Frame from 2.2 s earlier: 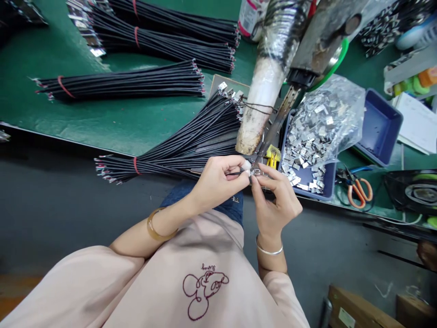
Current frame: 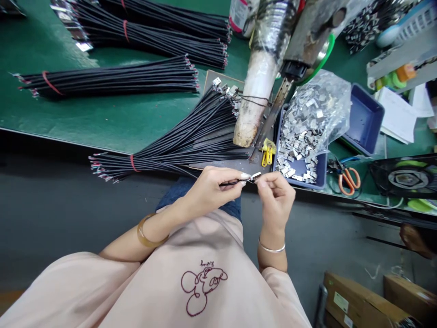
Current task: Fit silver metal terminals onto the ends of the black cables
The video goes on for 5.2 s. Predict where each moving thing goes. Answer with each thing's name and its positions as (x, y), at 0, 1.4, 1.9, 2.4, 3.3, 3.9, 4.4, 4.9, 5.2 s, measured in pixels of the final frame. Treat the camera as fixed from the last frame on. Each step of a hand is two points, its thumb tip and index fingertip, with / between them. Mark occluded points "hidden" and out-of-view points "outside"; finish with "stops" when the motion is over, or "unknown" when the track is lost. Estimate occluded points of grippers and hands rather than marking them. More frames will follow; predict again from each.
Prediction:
silver metal terminal: hidden hidden hidden (296, 161) (251, 170) (252, 170) (251, 173) (253, 171) (250, 173)
left hand: (242, 183)/(248, 187) (245, 174)/(245, 179) (233, 161)/(238, 161) (244, 181)/(247, 182) (249, 179)/(247, 180) (249, 176)/(248, 181) (246, 181)/(247, 184) (245, 181)/(240, 184) (246, 176)/(243, 180)
right hand: (260, 180)/(257, 185) (254, 182)/(258, 182) (292, 161)/(293, 165) (296, 162)/(298, 166) (254, 174)/(252, 176) (256, 177)/(253, 176) (255, 182)/(251, 180) (261, 182)/(257, 179) (257, 182)/(258, 182)

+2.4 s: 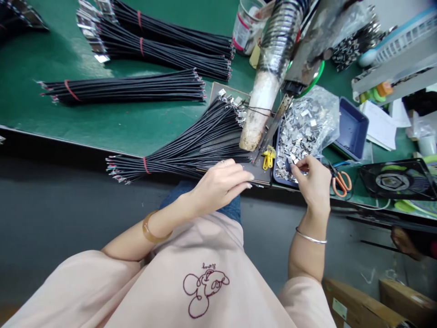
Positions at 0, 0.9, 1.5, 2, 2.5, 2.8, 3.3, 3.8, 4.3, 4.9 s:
black cable: hidden (235, 179) (238, 177) (234, 177) (229, 177) (235, 174) (233, 169) (238, 168) (237, 169) (237, 172)
silver metal terminal: (294, 165) (255, 172) (256, 172) (255, 175) (258, 172) (254, 174) (254, 169) (256, 166) (256, 166) (258, 171)
left hand: (249, 182)/(251, 183) (254, 180)/(252, 181) (253, 178)/(252, 182) (251, 182)/(251, 185) (251, 181)/(245, 184) (250, 178)/(248, 181) (251, 172)/(250, 178) (250, 169)/(248, 175) (249, 169)/(250, 174) (249, 173)/(249, 178)
right hand: (294, 165)/(296, 169) (258, 176)/(256, 178) (260, 178)/(257, 177) (259, 183)/(255, 181) (265, 183)/(261, 180) (261, 183)/(262, 183) (254, 181)/(256, 183) (256, 174)/(256, 172) (256, 173)/(257, 174) (299, 185)/(307, 181)

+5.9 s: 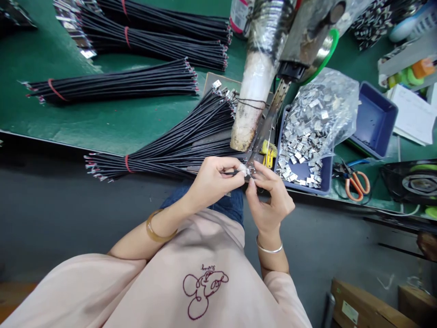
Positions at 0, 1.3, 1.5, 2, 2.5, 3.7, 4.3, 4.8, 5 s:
black cable: (229, 173) (224, 183) (225, 183) (225, 185) (224, 180) (228, 174) (228, 173) (228, 181) (223, 193)
silver metal terminal: (251, 171) (254, 181) (253, 175) (252, 180) (250, 178) (250, 168) (251, 165) (251, 176) hidden
thin solder wire: hidden (266, 161) (265, 164) (262, 173) hidden hidden hidden (294, 195) hidden
left hand: (244, 175)/(244, 181) (241, 184)/(239, 191) (237, 182)/(236, 189) (240, 186)/(235, 191) (242, 180)/(240, 187) (242, 171)/(240, 177) (242, 169)/(240, 176) (240, 180)/(239, 186) (239, 192)/(239, 199)
right hand: (249, 180)/(251, 183) (266, 181)/(268, 181) (255, 184)/(258, 181) (267, 178)/(266, 182) (259, 182)/(259, 176) (249, 178)/(250, 179) (269, 181)/(274, 182) (296, 216)/(305, 211) (284, 188)/(289, 188)

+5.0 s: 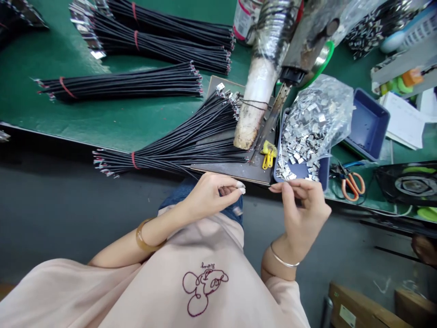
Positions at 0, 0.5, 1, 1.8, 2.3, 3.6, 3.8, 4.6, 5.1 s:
black cable: hidden hidden (236, 178) (227, 176) (226, 174) (231, 167) (232, 165) (232, 170) (230, 170)
silver metal terminal: hidden hidden (286, 178) (253, 177) (252, 177) (254, 165) (253, 163) (254, 169) (251, 166)
left hand: (241, 189)/(241, 196) (235, 159)/(236, 163) (242, 178)/(244, 184) (246, 178)/(245, 181) (247, 175)/(245, 181) (248, 169)/(246, 173) (247, 167)/(244, 171) (245, 173)/(245, 176) (245, 172)/(244, 177)
right hand: (284, 185)/(289, 185) (290, 162)/(293, 165) (286, 170)/(293, 179) (260, 187)/(263, 187) (260, 187)/(262, 188) (253, 175)/(252, 174) (252, 173)/(251, 174) (272, 178)/(274, 177) (255, 176)/(255, 175)

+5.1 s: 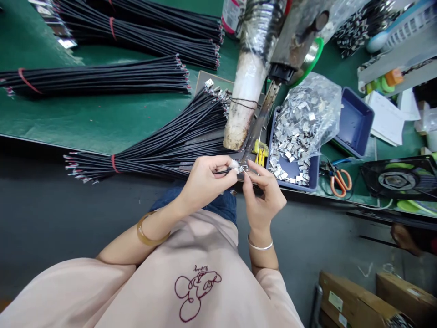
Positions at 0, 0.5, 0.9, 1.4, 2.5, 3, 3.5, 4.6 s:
black cable: (221, 171) (223, 173) (222, 184) (216, 180) (221, 169) (223, 170) (227, 192) hidden
silver metal terminal: (243, 168) (244, 171) (243, 183) (244, 172) (244, 166) (244, 167) (244, 193) hidden
left hand: (237, 174)/(236, 178) (237, 175)/(238, 180) (236, 189)/(235, 193) (233, 180)/(234, 187) (237, 171)/(236, 177) (237, 172)/(233, 178) (233, 196)/(234, 203) (233, 195)/(238, 201)
right hand: (247, 177)/(246, 177) (246, 181)/(247, 181) (248, 176)/(250, 180) (252, 185)/(254, 181) (245, 177)/(245, 176) (243, 181)/(245, 185) (337, 218)/(337, 210) (288, 161)/(290, 166)

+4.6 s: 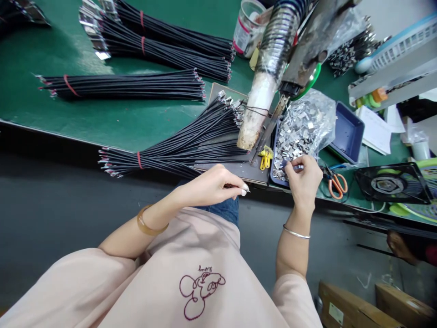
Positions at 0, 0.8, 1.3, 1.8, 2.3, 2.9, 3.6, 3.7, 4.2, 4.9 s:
black cable: (232, 187) (232, 175) (238, 179) (234, 173) (231, 169) (234, 169) (232, 178) (231, 179) (234, 175) (230, 170)
silver metal terminal: hidden (251, 173) (253, 176) (253, 174) (253, 169) (254, 169) hidden hidden hidden (267, 174)
left hand: (244, 191)/(248, 197) (250, 180)/(248, 181) (249, 180)/(247, 185) (248, 177)/(245, 181) (247, 172)/(245, 178) (247, 173)/(246, 177) (247, 182)/(248, 182) (247, 183)/(249, 182) (246, 183)/(240, 182) (248, 176)/(245, 179)
right hand: (291, 163)/(292, 167) (253, 176)/(251, 177) (254, 182)/(251, 181) (257, 183)/(258, 180) (250, 182)/(254, 182) (259, 182)/(269, 173) (269, 168)/(269, 172) (268, 158)/(268, 163) (255, 147)/(257, 150) (269, 176)/(271, 180)

